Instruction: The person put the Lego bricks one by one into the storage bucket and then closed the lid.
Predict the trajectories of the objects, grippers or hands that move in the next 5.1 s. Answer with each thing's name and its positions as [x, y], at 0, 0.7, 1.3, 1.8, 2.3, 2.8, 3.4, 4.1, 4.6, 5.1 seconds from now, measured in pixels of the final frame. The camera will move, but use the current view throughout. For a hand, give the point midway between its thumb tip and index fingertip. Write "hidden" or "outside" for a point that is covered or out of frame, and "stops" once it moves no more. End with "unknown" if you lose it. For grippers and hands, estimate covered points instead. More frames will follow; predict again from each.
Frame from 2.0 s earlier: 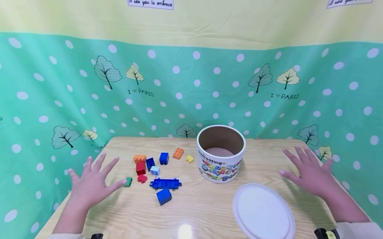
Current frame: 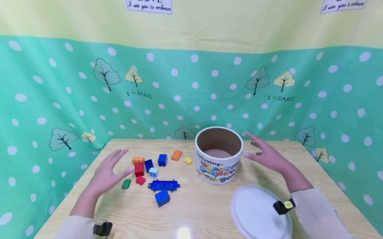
small green brick: [126, 184] [126, 184] [126, 184] [126, 184] [126, 184] [126, 184] [131, 172] [147, 157] [157, 149] [171, 140]
left hand: [125, 160] [123, 160] [121, 160] [122, 169] [125, 183] [124, 187] [129, 174] [144, 159] [155, 151] [170, 141]
right hand: [244, 143] [237, 141] stops

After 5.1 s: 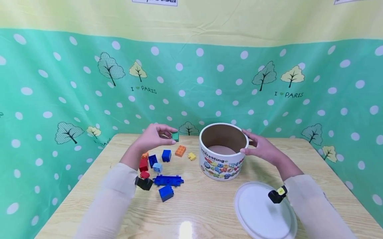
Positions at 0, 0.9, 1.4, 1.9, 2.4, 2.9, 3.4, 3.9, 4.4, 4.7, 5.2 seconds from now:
small green brick: [175, 136] [208, 124] [221, 125] [225, 128] hidden hidden hidden hidden hidden hidden hidden
left hand: [174, 137] [207, 126] [220, 126] [223, 129] [217, 126] [203, 129] [191, 137] [177, 147] [165, 160] [165, 171] [166, 188]

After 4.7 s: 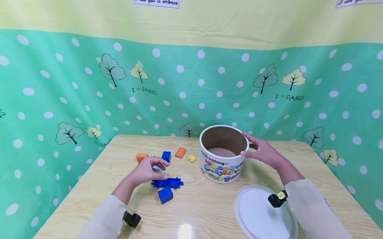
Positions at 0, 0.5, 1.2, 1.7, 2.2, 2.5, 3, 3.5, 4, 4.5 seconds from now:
blue cube brick: [165, 195] [165, 195] [166, 196] [167, 198] [170, 195] [175, 183] [183, 169] [192, 156] [202, 143] [213, 134]
left hand: [165, 172] [165, 189] [164, 197] [163, 199] [166, 195] [171, 184] [181, 169] [189, 155] [201, 143] [210, 131]

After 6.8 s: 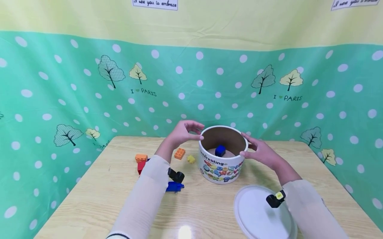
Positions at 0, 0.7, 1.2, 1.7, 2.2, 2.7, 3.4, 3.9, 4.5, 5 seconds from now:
long blue chassis piece: [174, 187] [174, 187] [174, 187] [174, 187] [174, 187] [170, 187] [174, 181] [180, 170] [187, 159] [195, 153]
left hand: [201, 133] [189, 142] [180, 152] [172, 167] [164, 183] [161, 189] [162, 185] [164, 176] [170, 164] [179, 157]

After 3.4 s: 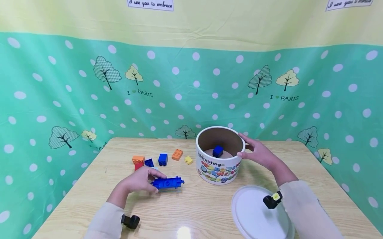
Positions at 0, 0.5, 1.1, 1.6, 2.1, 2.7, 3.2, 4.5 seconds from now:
long blue chassis piece: [167, 183] [171, 173] [176, 162] [185, 155] [197, 144] [209, 133] [216, 126] hidden
left hand: [159, 187] [161, 177] [166, 165] [176, 158] [189, 147] [200, 134] [207, 127] [204, 121]

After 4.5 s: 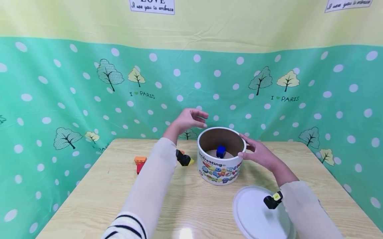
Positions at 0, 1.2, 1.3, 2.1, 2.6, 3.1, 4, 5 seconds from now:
light blue brick: [155, 172] [155, 172] [155, 172] [155, 172] [155, 172] [156, 172] [161, 175] [172, 161]
left hand: [205, 122] [173, 145] [170, 147] [158, 157] [154, 165] [154, 171] [159, 178] [169, 162]

